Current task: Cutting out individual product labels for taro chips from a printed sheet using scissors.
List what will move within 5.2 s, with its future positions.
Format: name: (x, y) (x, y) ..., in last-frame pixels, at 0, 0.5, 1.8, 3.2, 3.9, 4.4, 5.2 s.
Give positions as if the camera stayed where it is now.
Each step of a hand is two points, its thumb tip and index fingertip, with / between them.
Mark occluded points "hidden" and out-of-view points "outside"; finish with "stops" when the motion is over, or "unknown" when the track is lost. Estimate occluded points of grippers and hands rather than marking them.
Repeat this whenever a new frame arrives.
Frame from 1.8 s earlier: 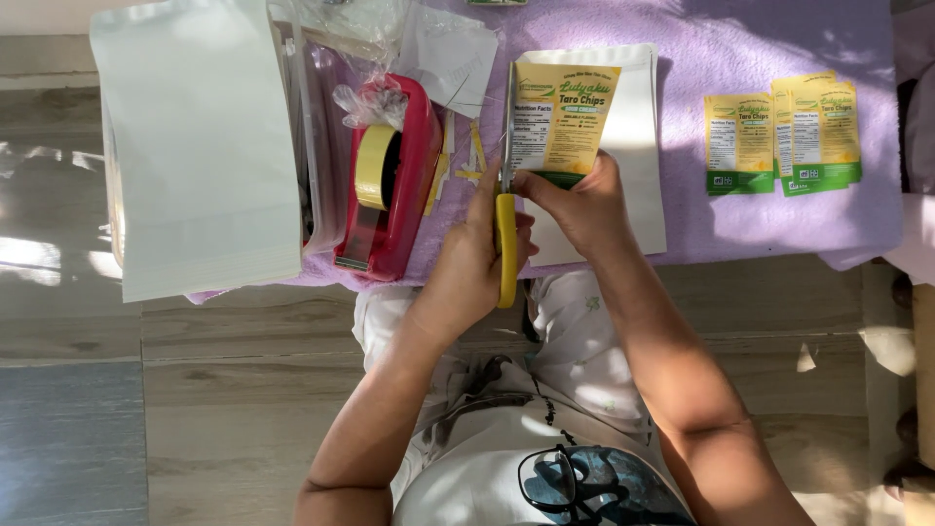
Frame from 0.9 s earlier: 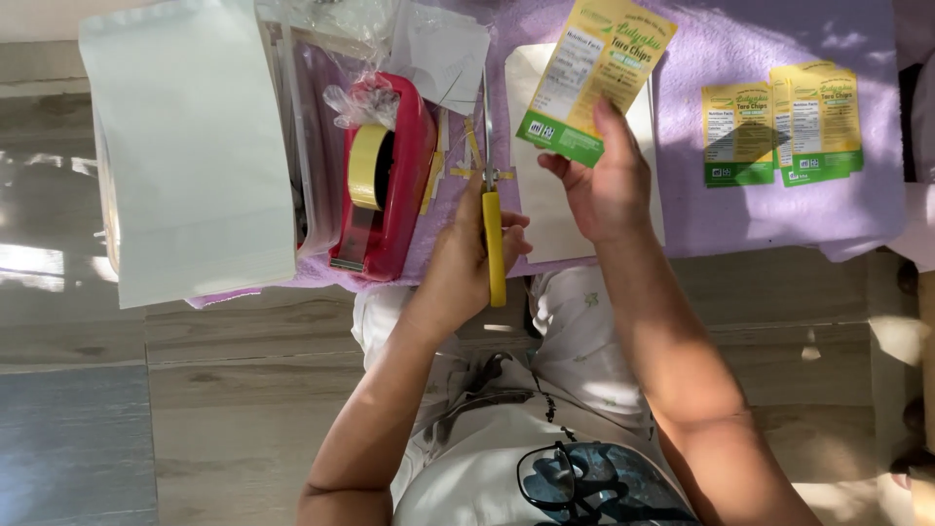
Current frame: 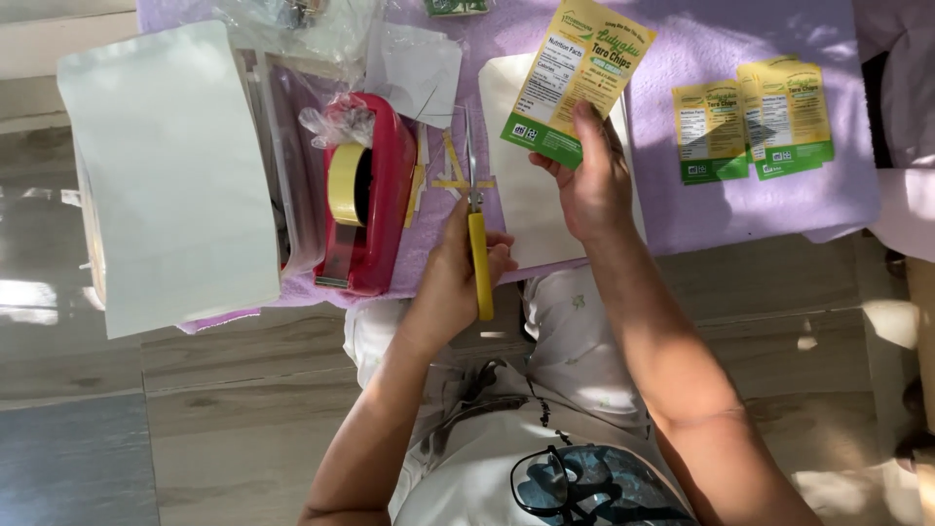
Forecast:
yellow and green taro chips label: (579, 85) (581, 85) (581, 115) (561, 132) (563, 131) (559, 131) (551, 137)
left hand: (502, 251)/(469, 191) (489, 241)/(454, 192) (500, 259)/(486, 190) (485, 273)/(471, 200) stops
right hand: (583, 108)/(567, 87) (588, 108)/(571, 91) (541, 135)/(567, 106) (520, 151)/(545, 116) (520, 147)/(550, 118) (514, 152)/(541, 119) (506, 160)/(533, 128)

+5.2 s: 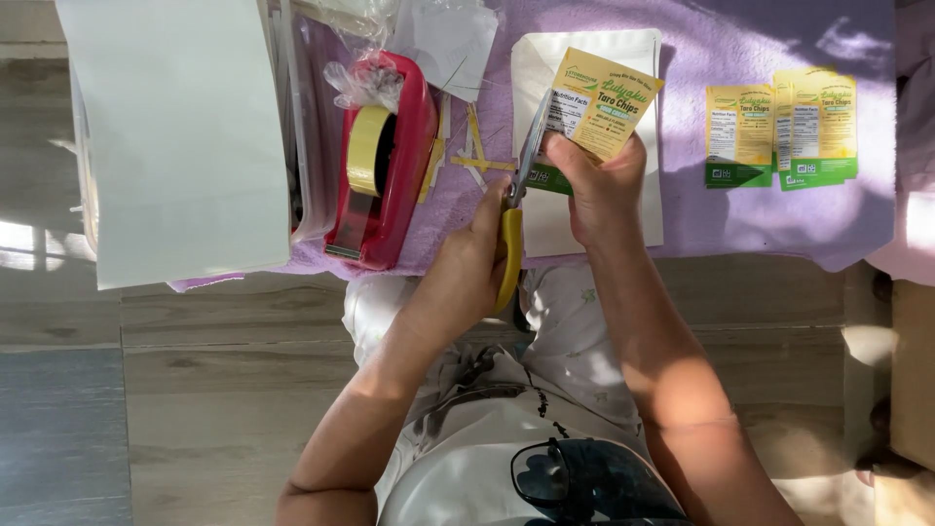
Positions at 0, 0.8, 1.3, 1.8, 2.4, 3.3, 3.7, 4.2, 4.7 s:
yellow-handled scissors: (513, 206) (511, 199) (509, 193) (474, 176) (497, 190) (522, 200) (519, 203) stops
yellow and green taro chips label: (589, 123) (571, 134) (568, 136) (619, 94) (634, 104) (624, 112) (622, 111) (614, 112) (611, 113)
left hand: (503, 261)/(504, 181) (515, 247)/(499, 174) (520, 245)/(504, 169) (501, 209)/(495, 179) (521, 231)/(505, 166) (510, 246)/(505, 166) stops
right hand: (539, 143)/(571, 112) (525, 164)/(549, 133) (515, 162)/(539, 133) (626, 103)/(619, 82) (618, 99)/(633, 72) (591, 115)/(614, 83) (586, 108)/(611, 71) (581, 109)/(608, 75) (578, 111)/(599, 73)

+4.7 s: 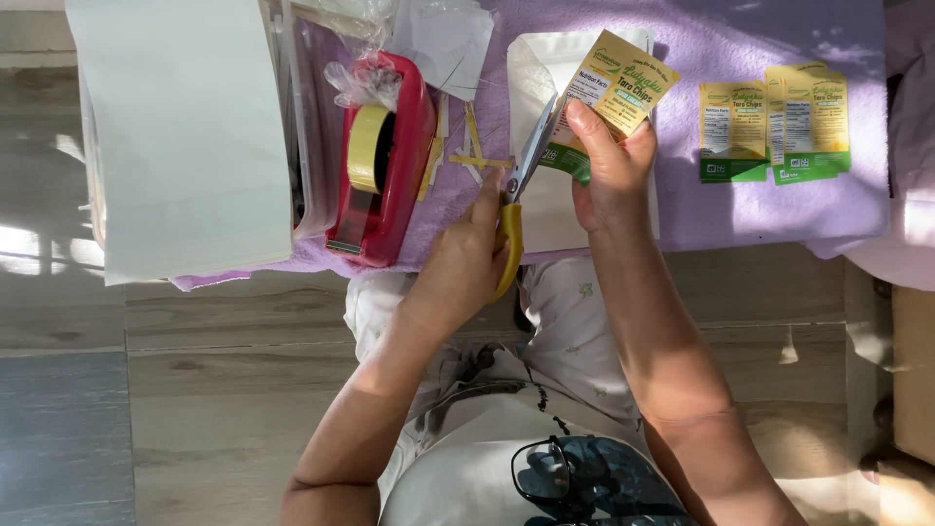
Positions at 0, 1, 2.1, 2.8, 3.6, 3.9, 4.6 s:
yellow-handled scissors: (511, 202) (514, 199) (511, 190) (480, 179) stops
yellow and green taro chips label: (605, 108) (607, 110) (589, 120) (592, 110) (665, 107) (660, 114) (754, 100)
left hand: (504, 245)/(494, 173) (505, 243)/(498, 171) (504, 243)/(500, 168) (503, 224)/(479, 160) (498, 215)/(493, 165) stops
right hand: (572, 106)/(593, 70) (564, 112)/(584, 78) (535, 126)/(562, 94) (570, 120)/(583, 106) (635, 93)/(633, 69) (621, 100)/(620, 80) (728, 111)/(753, 84)

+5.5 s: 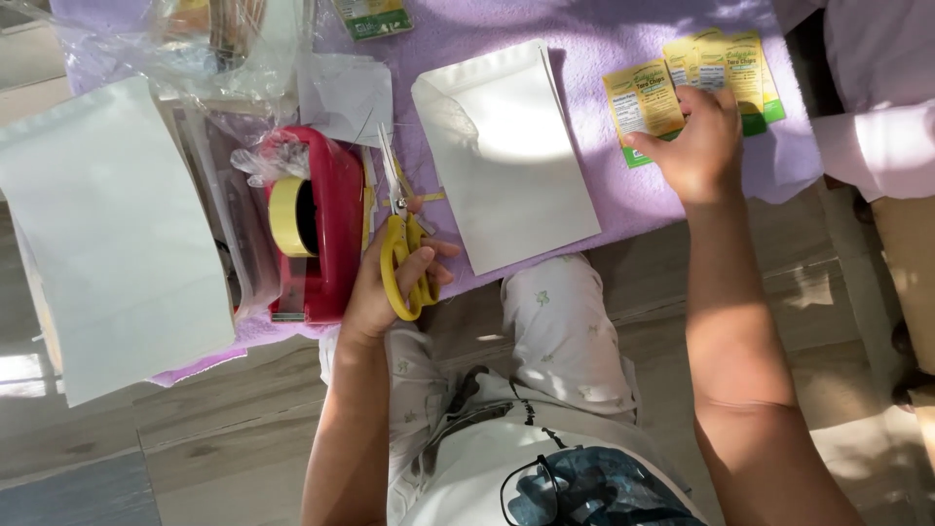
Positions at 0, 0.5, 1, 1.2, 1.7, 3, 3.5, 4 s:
yellow-handled scissors: (399, 218) (397, 218) (395, 220) (397, 219) (396, 218) (440, 243) (440, 246) (413, 249)
yellow and green taro chips label: (644, 113) (626, 126) stops
yellow and green taro chips label: (735, 88) (659, 96) (619, 83) (586, 85) (555, 99) (503, 146) stops
left hand: (429, 247)/(421, 201) (425, 250)/(416, 205) (426, 252)/(416, 206) (426, 252)/(416, 205) (428, 255)/(418, 208) (440, 294)/(418, 222) (439, 298)/(421, 224) (450, 299)/(417, 225)
right hand: (630, 141)/(678, 95) (647, 122)/(668, 108) (603, 109)/(622, 93) (569, 118)/(590, 92) (530, 136)/(552, 111) (465, 166)/(493, 132) (461, 165)/(489, 131) (465, 154)/(491, 124)

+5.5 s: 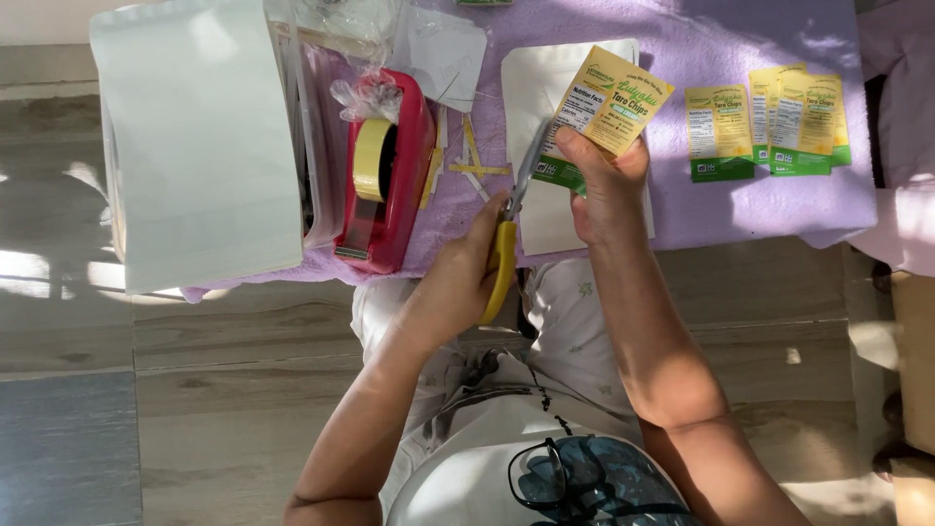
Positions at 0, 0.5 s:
left hand: (512, 271)/(504, 194) (501, 263)/(485, 182)

